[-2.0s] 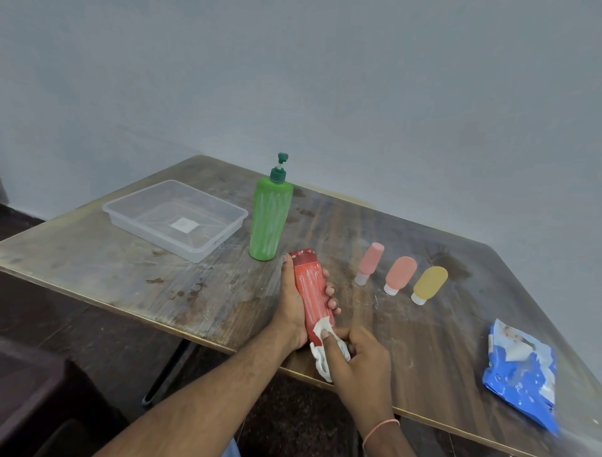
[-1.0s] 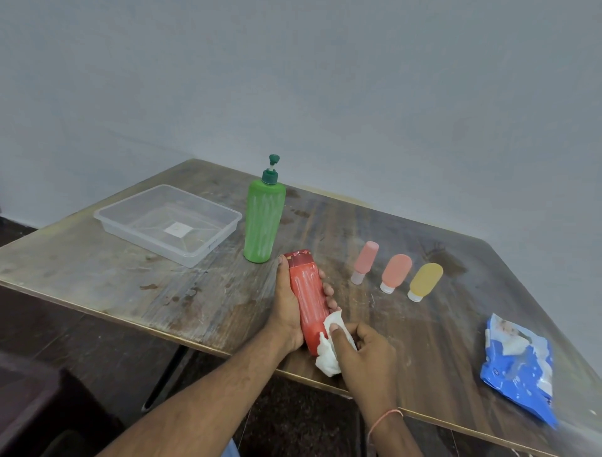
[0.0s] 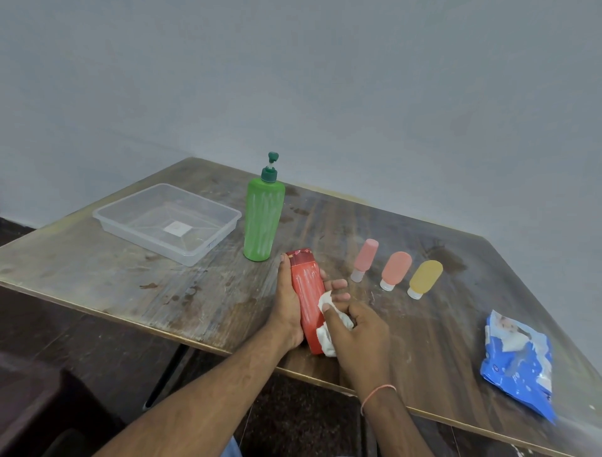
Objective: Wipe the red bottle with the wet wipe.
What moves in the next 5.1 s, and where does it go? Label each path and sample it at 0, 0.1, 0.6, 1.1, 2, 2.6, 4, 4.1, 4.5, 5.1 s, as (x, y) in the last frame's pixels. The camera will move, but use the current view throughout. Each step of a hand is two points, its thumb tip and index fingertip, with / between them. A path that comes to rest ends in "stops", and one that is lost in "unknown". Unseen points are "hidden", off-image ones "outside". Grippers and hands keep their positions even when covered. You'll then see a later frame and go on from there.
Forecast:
red bottle: (310, 301) (309, 296) (309, 298) (312, 296) (312, 286) (310, 303) (310, 300) (309, 306) (310, 315) (318, 323)
white wet wipe: (331, 320) (321, 326) (318, 345) (314, 337) (315, 323) (328, 308) (323, 302) (323, 289) (315, 296) (316, 293)
left hand: (287, 256)/(328, 280) (287, 257)/(328, 282) (286, 255)/(327, 279) (290, 256)/(329, 280) (289, 260)/(337, 282) (290, 260)/(340, 276) (292, 261)/(335, 279) (293, 260)/(335, 278) (298, 264)/(335, 280) (300, 271)/(332, 282)
right hand: (327, 308)/(327, 315) (316, 313)/(319, 320) (311, 333)/(309, 330) (311, 323)/(310, 324) (316, 306)/(320, 314) (334, 291)/(334, 303) (322, 283)/(325, 292) (323, 272)/(326, 283) (314, 280)/(319, 288) (311, 281)/(311, 278)

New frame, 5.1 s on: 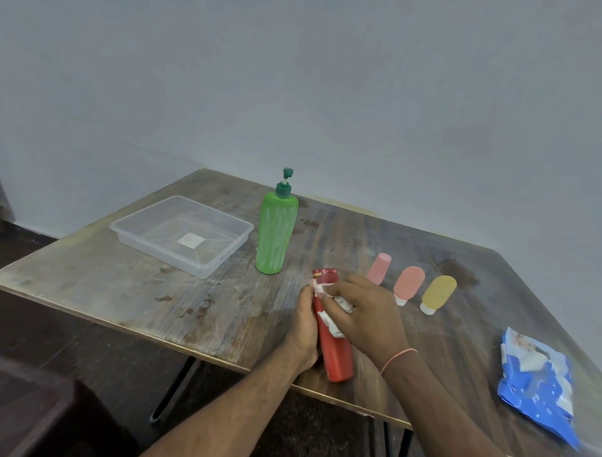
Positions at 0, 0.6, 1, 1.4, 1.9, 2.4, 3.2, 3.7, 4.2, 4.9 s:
red bottle: (331, 339) (335, 323) (334, 310) (334, 333) (335, 326) (332, 326) (334, 325) (333, 319) (330, 321) (313, 315)
white wet wipe: (331, 309) (332, 373) (328, 344) (333, 305) (345, 286) (346, 291) (343, 378) (355, 383) (382, 352) (370, 349)
left hand: (313, 286)/(346, 298) (315, 279)/(352, 299) (318, 280)/(352, 301) (322, 283)/(348, 295) (319, 278)/(361, 304) (318, 281)/(353, 301) (318, 277)/(354, 300) (320, 277)/(350, 297) (294, 270)/(335, 281) (289, 263)/(330, 274)
right hand: (325, 297)/(326, 294) (333, 388)/(327, 377) (324, 345)/(322, 340) (327, 292)/(324, 289) (346, 273)/(346, 275) (350, 277)/(350, 285) (347, 374)/(345, 363) (364, 368)/(356, 359) (390, 357)/(390, 336) (371, 355)/(376, 351)

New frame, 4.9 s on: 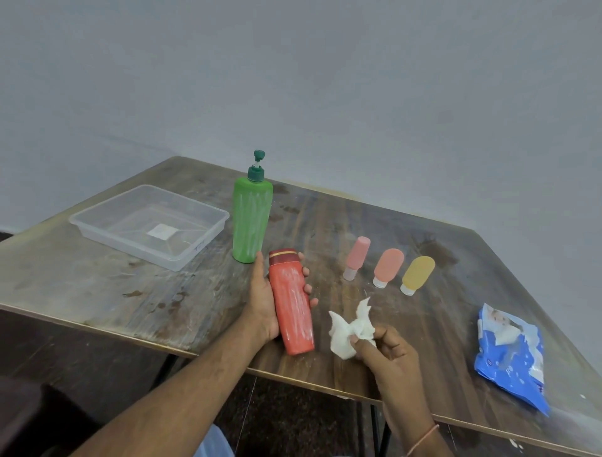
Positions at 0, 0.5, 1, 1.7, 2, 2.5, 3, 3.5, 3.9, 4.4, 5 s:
white wet wipe: (349, 333) (361, 324) (329, 332) (329, 342) (328, 341) (314, 343) (297, 351) (301, 335) (308, 335) (317, 337) (327, 321)
right hand: (350, 339)/(355, 334) (355, 316)/(357, 317) (318, 344)/(318, 338) (316, 348)/(316, 344) (313, 345)/(313, 341) (302, 354)/(302, 345) (290, 367)/(289, 358) (295, 351)/(292, 337) (300, 348)/(301, 339) (309, 345)/(307, 339) (314, 329)/(312, 324)

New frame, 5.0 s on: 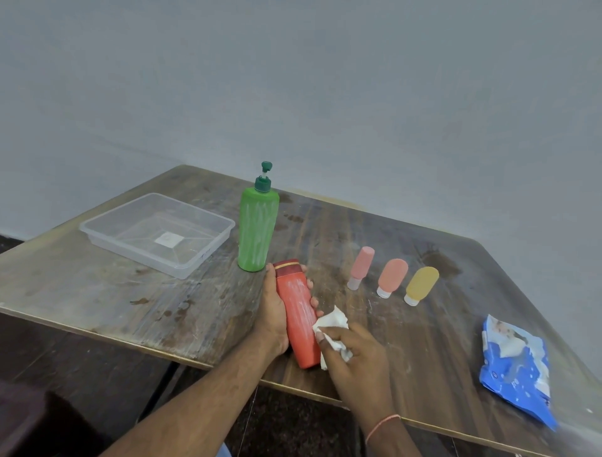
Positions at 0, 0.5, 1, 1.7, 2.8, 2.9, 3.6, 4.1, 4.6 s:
red bottle: (298, 313) (298, 313) (297, 310) (299, 309) (298, 316) (300, 315) (300, 316) (295, 311) (300, 298)
white wet wipe: (332, 332) (321, 339) (315, 330) (304, 336) (327, 318) (329, 320) (328, 309) (316, 322) (303, 324)
right hand: (319, 339)/(317, 334) (309, 348)/(309, 343) (303, 342)/(303, 334) (294, 347)/(291, 339) (313, 326)/(312, 323) (316, 328)/(316, 330) (318, 318)/(316, 317) (306, 335)/(305, 330) (293, 334)/(289, 327)

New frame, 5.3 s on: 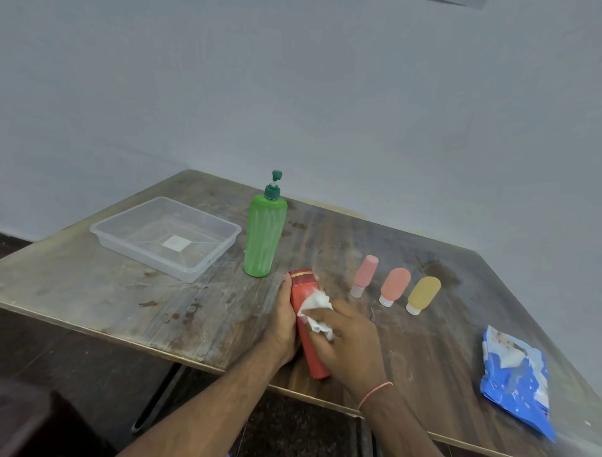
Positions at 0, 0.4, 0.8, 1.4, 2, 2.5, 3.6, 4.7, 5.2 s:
red bottle: (305, 329) (305, 326) (311, 326) (313, 327) (314, 329) (315, 331) (319, 333) (323, 327) (320, 327)
white wet wipe: (316, 311) (324, 314) (339, 310) (341, 302) (340, 297) (338, 301) (322, 291) (322, 372) (326, 382)
left hand: (289, 276)/(326, 295) (288, 277)/(325, 293) (291, 274)/(322, 287) (293, 276)/(326, 293) (295, 278)/(328, 296) (296, 277)/(329, 294) (304, 282)/(333, 292) (313, 283)/(336, 296) (307, 283)/(335, 293)
right hand: (308, 324)/(306, 315) (316, 325)/(314, 320) (329, 317)/(328, 316) (329, 310)/(328, 306) (327, 304)/(325, 299) (327, 311)/(324, 304) (328, 297)/(315, 279) (333, 399)/(311, 380) (340, 402)/(311, 379)

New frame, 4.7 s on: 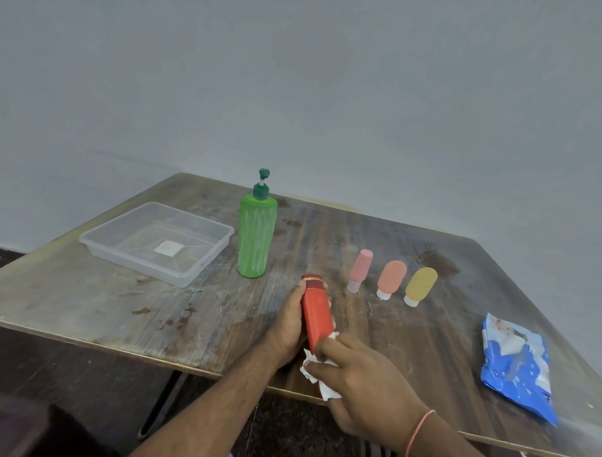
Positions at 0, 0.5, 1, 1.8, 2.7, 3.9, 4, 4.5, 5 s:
white wet wipe: (319, 370) (323, 380) (313, 310) (321, 277) (328, 372) (333, 349) (343, 356) (328, 364) (321, 294)
left hand: (306, 281)/(331, 292) (300, 280)/(330, 289) (292, 279)/(330, 289) (286, 277)/(325, 291) (294, 273)/(328, 285) (312, 277)/(321, 281) (322, 278)/(328, 282) (294, 275)/(338, 295) (301, 282)/(331, 292)
right hand: (330, 397)/(308, 379) (338, 399)/(308, 378) (320, 316)/(302, 298) (320, 280)/(315, 269) (340, 393)/(325, 364) (344, 384)/(321, 358) (353, 391)/(332, 359) (329, 385)/(318, 354) (328, 307)/(320, 287)

